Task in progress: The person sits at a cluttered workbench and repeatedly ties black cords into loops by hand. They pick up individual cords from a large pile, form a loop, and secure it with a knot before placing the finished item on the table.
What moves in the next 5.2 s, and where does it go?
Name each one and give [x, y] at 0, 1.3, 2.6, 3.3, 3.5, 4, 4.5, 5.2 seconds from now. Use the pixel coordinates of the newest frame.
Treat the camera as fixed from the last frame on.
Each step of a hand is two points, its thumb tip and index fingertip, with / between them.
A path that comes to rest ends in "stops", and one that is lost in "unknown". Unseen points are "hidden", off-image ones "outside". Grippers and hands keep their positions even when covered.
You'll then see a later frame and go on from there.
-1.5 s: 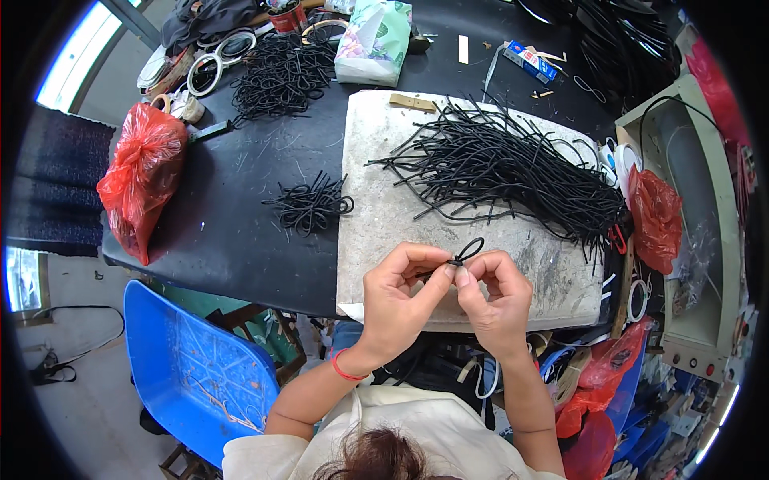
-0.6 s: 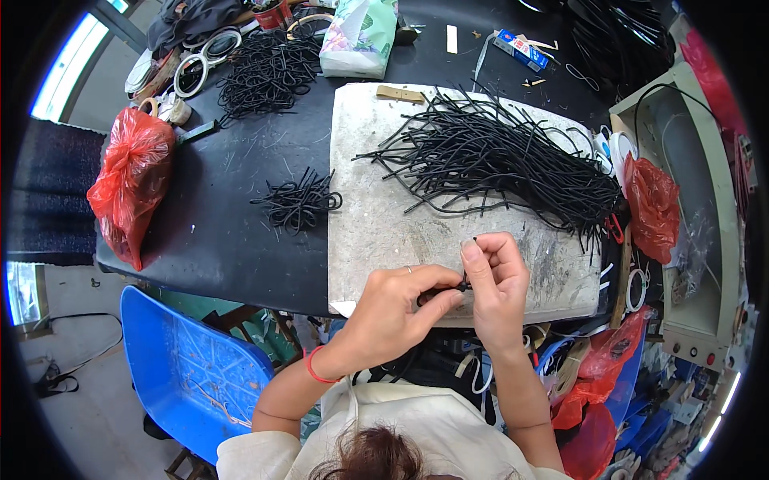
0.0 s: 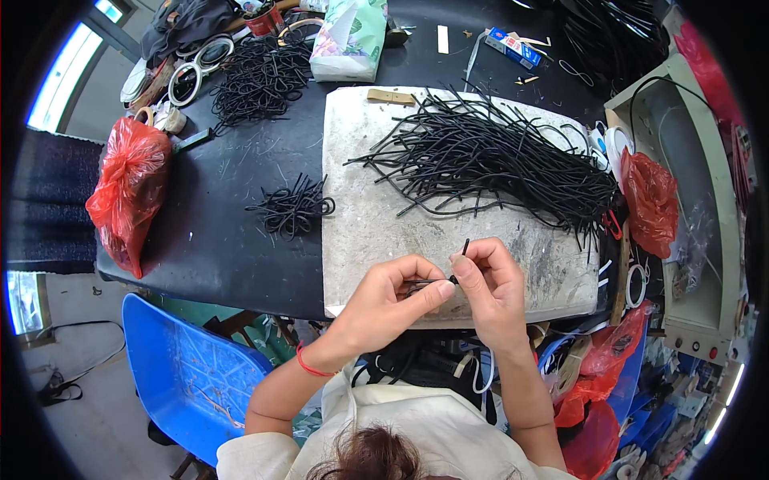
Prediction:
black cord tied into a bow: [454, 278] [465, 277] [453, 256] [449, 256] [446, 255] [446, 279] [451, 285] [458, 264]
left hand: [447, 289]/[445, 284] [455, 287]/[456, 285] [433, 251]/[449, 251] [441, 260]/[442, 261] [434, 253]/[437, 253] [442, 281]/[448, 286] [445, 284]/[455, 279] [449, 267]/[451, 264]
right hand: [457, 262]/[460, 260] [482, 271]/[474, 273] [491, 250]/[467, 248] [453, 272]/[454, 263] [453, 272]/[452, 260] [458, 263]/[434, 260] [472, 256]/[438, 263] [466, 258]/[467, 259]

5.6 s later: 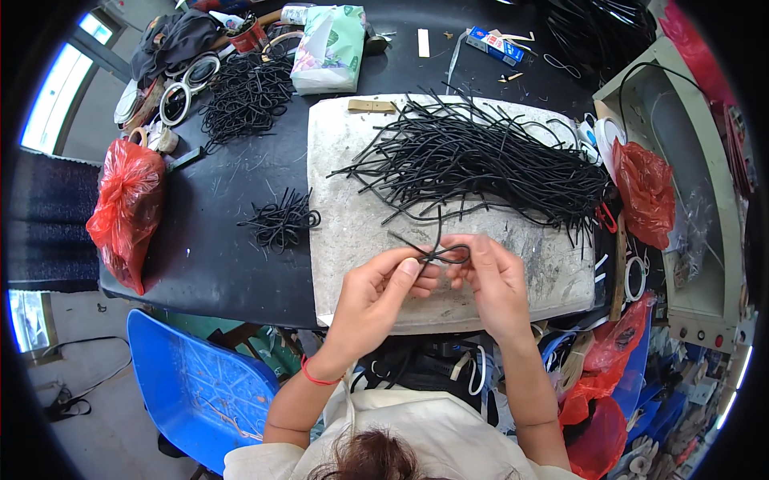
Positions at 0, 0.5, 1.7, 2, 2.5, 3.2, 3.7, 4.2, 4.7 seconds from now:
black cord tied into a bow: [430, 256] [427, 267] [313, 227] stops
black cord tied into a bow: hidden hidden [443, 254] [416, 248] [424, 255] [426, 270] [380, 239] [412, 262] [404, 245]
left hand: [413, 260]/[431, 254] [373, 245]/[423, 259] [405, 282]/[410, 275] [404, 257]/[416, 252] [413, 266]/[420, 255] [426, 275]/[433, 277] [371, 234]/[384, 223] [405, 264]/[420, 268] [404, 256]/[414, 255]
right hand: [476, 240]/[446, 244] [469, 256]/[442, 258] [484, 245]/[483, 231] [437, 263]/[431, 247] [430, 272]/[433, 253] [431, 252]/[427, 242] [405, 296]/[403, 273] [441, 268]/[433, 249] [467, 273]/[460, 255]

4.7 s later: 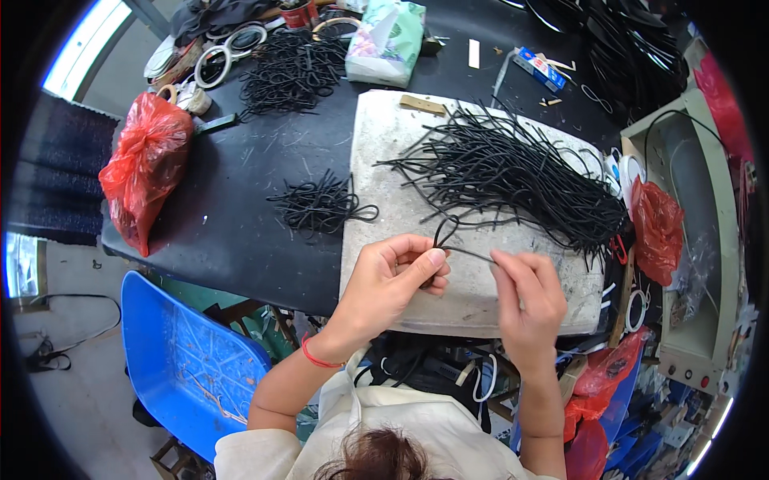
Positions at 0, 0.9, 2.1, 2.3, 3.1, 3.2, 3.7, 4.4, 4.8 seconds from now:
black cord tied into a bow: [441, 245] [458, 264] [468, 263] [467, 262] [468, 286] [467, 289] [464, 297] [479, 291] [481, 288]
left hand: [441, 255]/[448, 256] [449, 271]/[455, 254] [454, 275]/[459, 259] [451, 270]/[459, 255] [456, 292]/[458, 270] [459, 297]/[457, 286] [458, 308]/[457, 294] [472, 304]/[474, 295] [477, 300]/[476, 287]
right hand: [496, 280]/[494, 261] [468, 316]/[453, 285] [466, 264]/[468, 275] [471, 262]/[469, 275] [473, 263]/[473, 265] [473, 261]/[473, 265] [470, 285]/[466, 290] [489, 266]/[493, 289] [486, 268]/[492, 277]

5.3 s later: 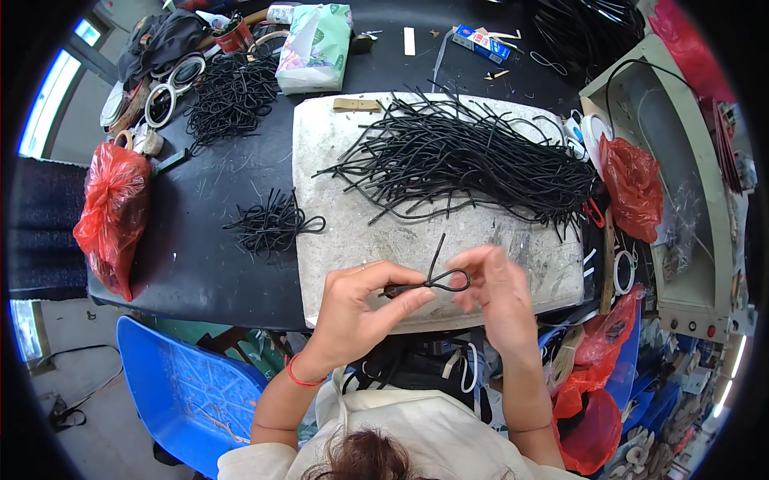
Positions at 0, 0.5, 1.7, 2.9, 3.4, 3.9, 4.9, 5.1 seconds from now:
black cord tied into a bow: [429, 283] [430, 260] [411, 269] hidden hidden hidden hidden hidden
black cord tied into a bow: hidden hidden hidden [415, 237] [431, 220] [406, 252] [362, 255] [376, 258]
left hand: [425, 298]/[420, 284] [417, 262]/[420, 266] [397, 262]/[404, 270] [389, 254]/[395, 227] [402, 275]/[414, 267] [398, 263]/[403, 250] [354, 235]/[371, 229] [371, 241]/[388, 238]
right hand: [460, 262]/[454, 271] [441, 256]/[443, 258] [455, 253]/[418, 264] [426, 245]/[427, 232] [455, 238]/[460, 217] [417, 267]/[411, 248] [416, 312]/[417, 305] [423, 277]/[421, 264]

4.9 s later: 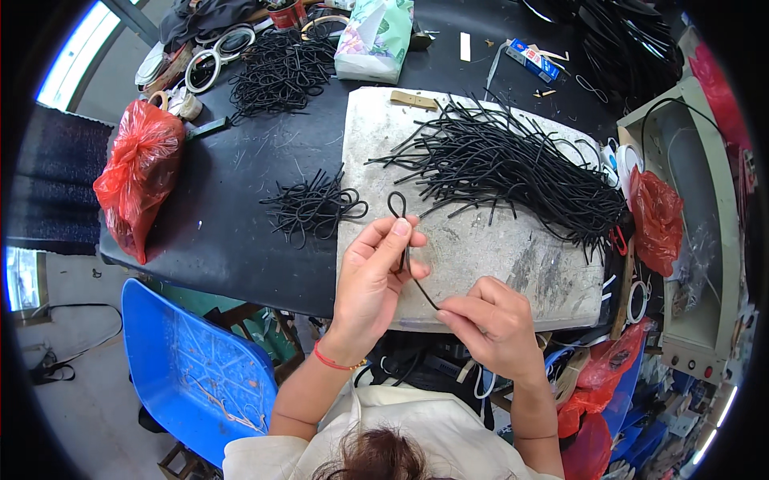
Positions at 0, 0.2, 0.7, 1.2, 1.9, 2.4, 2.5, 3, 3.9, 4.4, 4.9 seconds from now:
black cord tied into a bow: [406, 250] [420, 254] [449, 254] [457, 259] [451, 259] [456, 265] [456, 265] [450, 256] [457, 259] [461, 289] [467, 290]
left hand: [402, 228]/[418, 225] [418, 236]/[433, 236] [440, 258]/[456, 257] [451, 263]/[461, 260] [443, 266]/[450, 244] [447, 272]/[453, 254] [446, 271]/[451, 253] [442, 265]/[441, 246] [445, 269]/[447, 254] [450, 295]/[444, 255] [454, 298]/[456, 247]
right hand: [450, 312]/[453, 305] [463, 279]/[465, 266] [464, 264]/[468, 252] [472, 269]/[473, 253] [471, 279]/[465, 265] [464, 305]/[450, 287] [466, 302]/[451, 285] [461, 285]/[453, 274] [461, 272]/[466, 273] [464, 265]/[468, 266] [485, 256]/[482, 257]

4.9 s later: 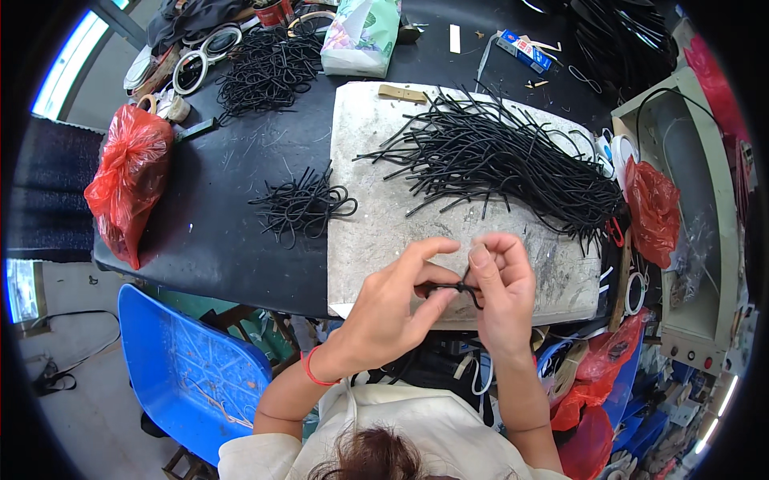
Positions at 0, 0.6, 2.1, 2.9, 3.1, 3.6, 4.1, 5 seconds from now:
black cord tied into a bow: [461, 287] [460, 285] [467, 279] [454, 272] [451, 276] [461, 270] [454, 264] [441, 274]
left hand: [447, 295]/[448, 243] [448, 295]/[443, 275] [456, 293]/[456, 284] [447, 282]/[443, 282] [443, 281]/[441, 287] [450, 283]/[444, 272] [413, 248]/[439, 251] [387, 236]/[431, 265]
right hand: [479, 252]/[476, 252] [463, 272]/[461, 280] [470, 259]/[482, 286] [459, 288]/[456, 280] [459, 291]/[456, 282] [465, 257]/[473, 271] [525, 247]/[464, 257] [508, 261]/[455, 260]

